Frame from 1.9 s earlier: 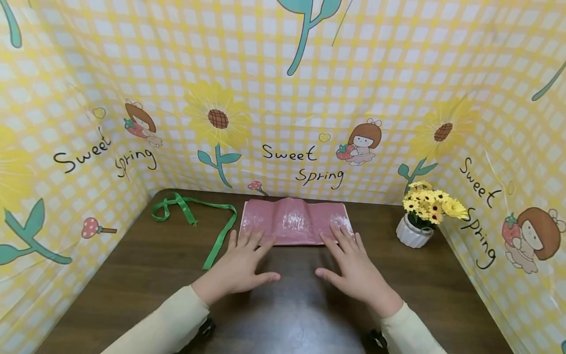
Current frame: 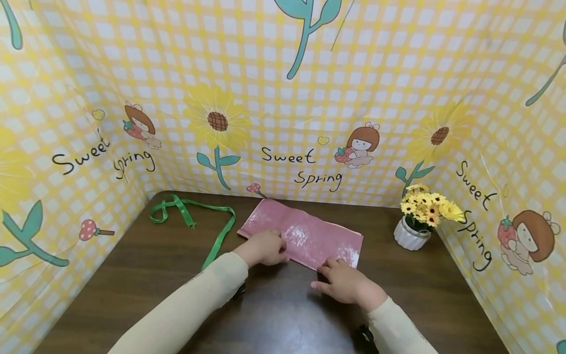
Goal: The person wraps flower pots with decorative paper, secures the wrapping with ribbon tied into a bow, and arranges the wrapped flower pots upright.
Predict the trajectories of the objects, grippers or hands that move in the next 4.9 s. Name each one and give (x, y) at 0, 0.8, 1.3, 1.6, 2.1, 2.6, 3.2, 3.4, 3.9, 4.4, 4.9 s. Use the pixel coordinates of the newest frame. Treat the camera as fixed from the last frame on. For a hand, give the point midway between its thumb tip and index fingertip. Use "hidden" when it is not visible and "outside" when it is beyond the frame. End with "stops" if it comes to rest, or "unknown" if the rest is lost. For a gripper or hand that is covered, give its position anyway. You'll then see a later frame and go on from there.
pink wrapping paper: (301, 236) (311, 249) (316, 260) (319, 260) (320, 259) (320, 258) (319, 259) (318, 260) (318, 260) (319, 260) (322, 263)
left hand: (277, 254) (275, 256) (280, 251) (284, 249) (289, 246) (290, 248) (290, 247) (290, 247) (290, 247) (297, 240) (330, 235)
right hand: (305, 275) (293, 316) (325, 290) (348, 270) (342, 265) (342, 266) (336, 253) (331, 256) (334, 268) stops

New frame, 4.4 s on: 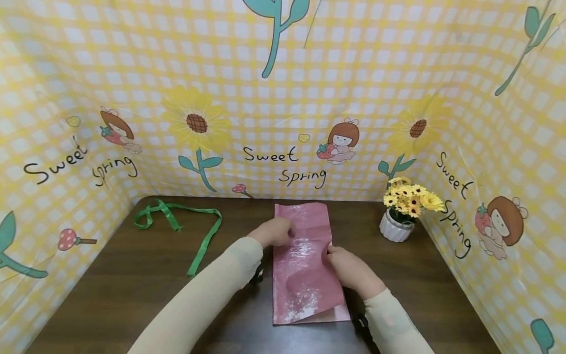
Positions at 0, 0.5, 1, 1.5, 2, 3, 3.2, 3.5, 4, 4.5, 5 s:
pink wrapping paper: (304, 258) (306, 261) (308, 261) (304, 261) (285, 259) (277, 259) stops
left hand: (283, 238) (315, 232) (317, 240) (303, 219) (259, 210) (213, 242) (214, 245) (218, 252) (221, 270) stops
right hand: (321, 262) (320, 263) (319, 261) (316, 272) (314, 274) (322, 274) stops

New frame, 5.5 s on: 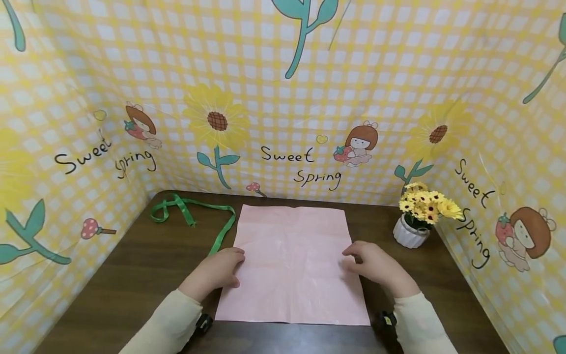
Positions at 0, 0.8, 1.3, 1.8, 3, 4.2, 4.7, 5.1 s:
white pot of yellow flowers: (419, 216) (419, 216) (420, 216) (419, 217) (360, 200) (301, 217) (297, 220) (295, 224)
right hand: (336, 257) (407, 238) (403, 217) (401, 218) (340, 205) (285, 222) (284, 225) (280, 229)

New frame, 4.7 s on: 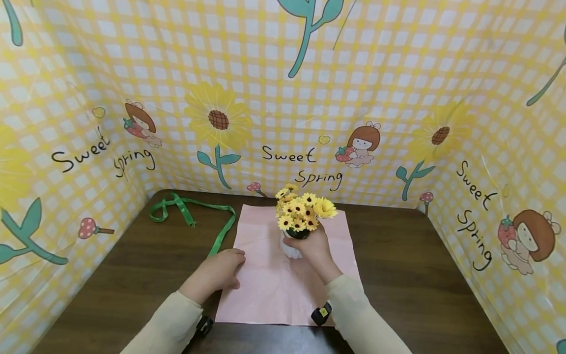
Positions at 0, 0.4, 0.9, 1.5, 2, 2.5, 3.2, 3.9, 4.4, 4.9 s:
white pot of yellow flowers: (299, 221) (297, 225) (296, 225) (297, 224) (297, 224) (301, 223) (306, 224) (320, 224) (326, 225) (328, 225)
left hand: (233, 271) (233, 271) (233, 270) (235, 269) (236, 268) (235, 269) (241, 263) (294, 241) (296, 237) (298, 238)
right hand: (285, 226) (281, 230) (282, 231) (283, 231) (285, 230) (284, 229) (290, 228) (298, 229) (303, 229) (307, 245)

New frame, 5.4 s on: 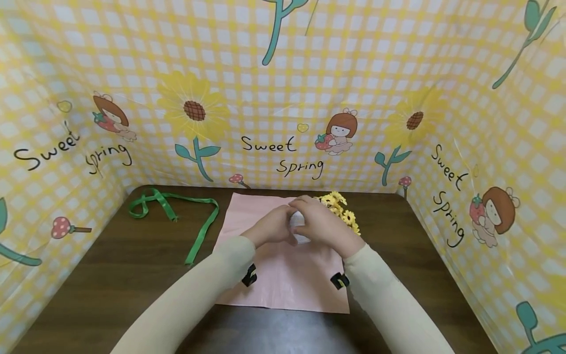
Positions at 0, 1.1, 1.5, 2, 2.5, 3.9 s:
pink wrapping paper: (279, 251) (279, 251) (279, 251) (279, 251) (276, 251) (268, 253)
white pot of yellow flowers: (325, 216) (326, 225) (326, 226) (328, 229) (328, 229) (319, 233)
left hand: (289, 226) (296, 228) (296, 228) (241, 224) (210, 234) (223, 226)
right hand: (281, 216) (298, 230) (299, 229) (299, 232) (299, 232) (291, 236)

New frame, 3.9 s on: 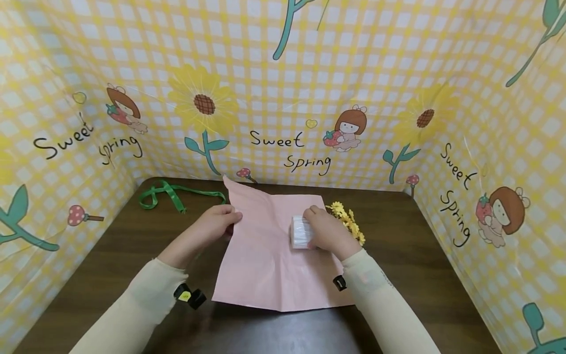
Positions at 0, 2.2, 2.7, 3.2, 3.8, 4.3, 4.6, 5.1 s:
pink wrapping paper: (275, 247) (303, 246) (301, 245) (299, 249) (301, 249) (302, 248) (302, 246) (300, 242)
white pot of yellow flowers: (325, 229) hidden hidden (327, 219) (337, 237) (338, 236) (332, 225) (313, 205)
left hand: (231, 220) (296, 217) (277, 228) stops

